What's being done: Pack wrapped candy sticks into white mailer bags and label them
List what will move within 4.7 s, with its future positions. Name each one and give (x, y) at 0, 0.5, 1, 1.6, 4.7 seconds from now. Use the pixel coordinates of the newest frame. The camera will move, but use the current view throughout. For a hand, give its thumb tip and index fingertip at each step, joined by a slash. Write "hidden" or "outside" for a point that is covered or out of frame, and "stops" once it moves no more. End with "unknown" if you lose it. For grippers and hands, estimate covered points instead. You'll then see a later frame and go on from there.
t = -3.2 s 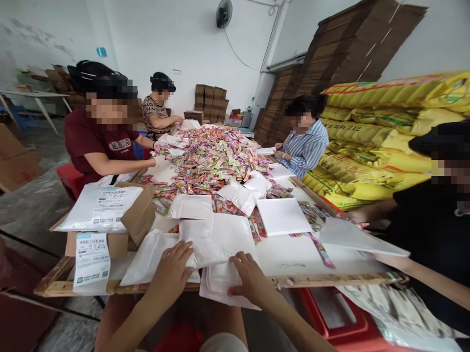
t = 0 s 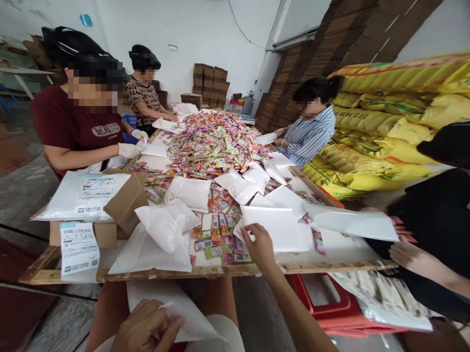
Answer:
orange and pink candy stick: hidden (265, 219) (266, 229) stops
bunch of pink and orange candy sticks: hidden hidden hidden (201, 234) (193, 171)
right hand: (241, 227)/(241, 229) (263, 222)/(264, 226) (243, 264)/(238, 263) (209, 228)/(203, 227) (188, 171)/(191, 171)

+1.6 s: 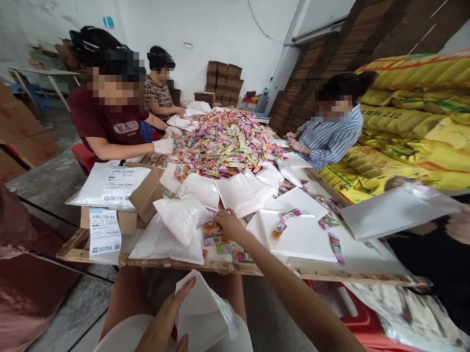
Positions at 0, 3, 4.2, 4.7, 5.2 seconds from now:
white mailer bag with adhesive flap: (204, 315) hidden hidden hidden (216, 269)
bunch of pink and orange candy sticks: (214, 230) (207, 168) (189, 279) (194, 275) (186, 273)
right hand: (222, 224)/(216, 223) (203, 167)/(205, 167) (194, 291)/(184, 274) (193, 291)/(187, 288) (186, 294)/(184, 277)

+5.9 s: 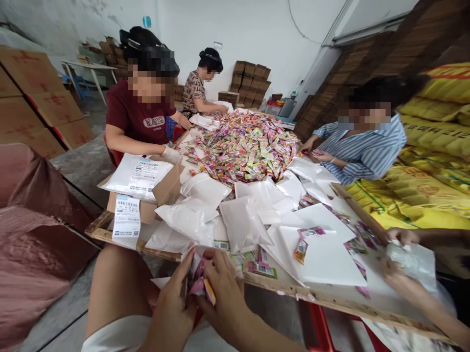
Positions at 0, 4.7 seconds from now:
right hand: (195, 286)/(194, 266) (243, 158)/(241, 166)

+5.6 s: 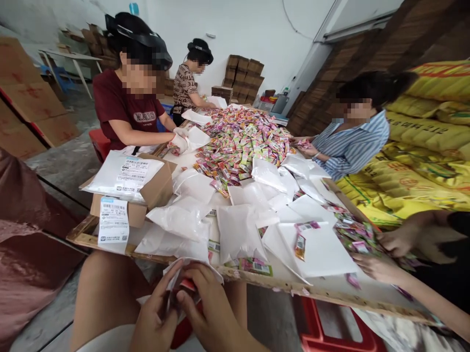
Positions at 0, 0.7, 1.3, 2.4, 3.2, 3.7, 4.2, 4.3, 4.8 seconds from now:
white mailer bag with adhesive flap: (184, 284) (194, 295) (192, 294) hidden hidden (193, 303) (175, 310) (170, 308) (197, 314)
bunch of red and pink candy sticks: (187, 286) (194, 295) (192, 294) hidden hidden hidden hidden hidden hidden
bunch of green candy sticks: (253, 265) (241, 261) (234, 256) (204, 209) (217, 207) (213, 276) (229, 297) (233, 296) (201, 326)
left hand: (176, 293)/(178, 264) (179, 303)/(184, 268) (179, 300)/(182, 268) unknown
right hand: (180, 298)/(178, 282) (253, 255)/(242, 249) (242, 263)/(240, 257) (203, 215)/(211, 212) (217, 215)/(219, 215) (221, 288)/(220, 284) (190, 331)/(189, 313) (190, 323)/(186, 302) (212, 273)/(198, 266)

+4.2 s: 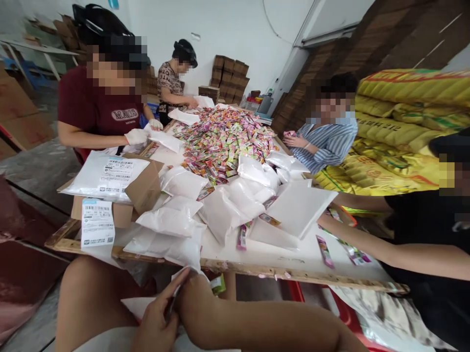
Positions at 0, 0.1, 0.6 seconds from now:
white mailer bag with adhesive flap: (165, 303) (160, 302) (186, 304)
bunch of green candy sticks: (217, 285) (220, 282) (189, 314)
left hand: (172, 313)/(187, 271) (168, 307)/(179, 268) (179, 307)/(185, 273)
right hand: (181, 321)/(180, 305) (181, 313)/(176, 295) (199, 263)/(186, 258)

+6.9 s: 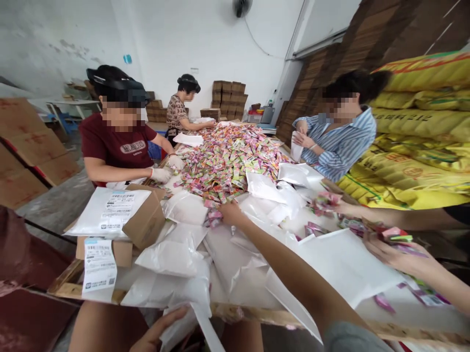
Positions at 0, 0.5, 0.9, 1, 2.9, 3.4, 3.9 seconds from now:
bunch of pink candy sticks: (214, 214) (194, 330) hidden hidden outside hidden hidden
right hand: (226, 216)/(222, 213) (213, 300)/(204, 288) unknown

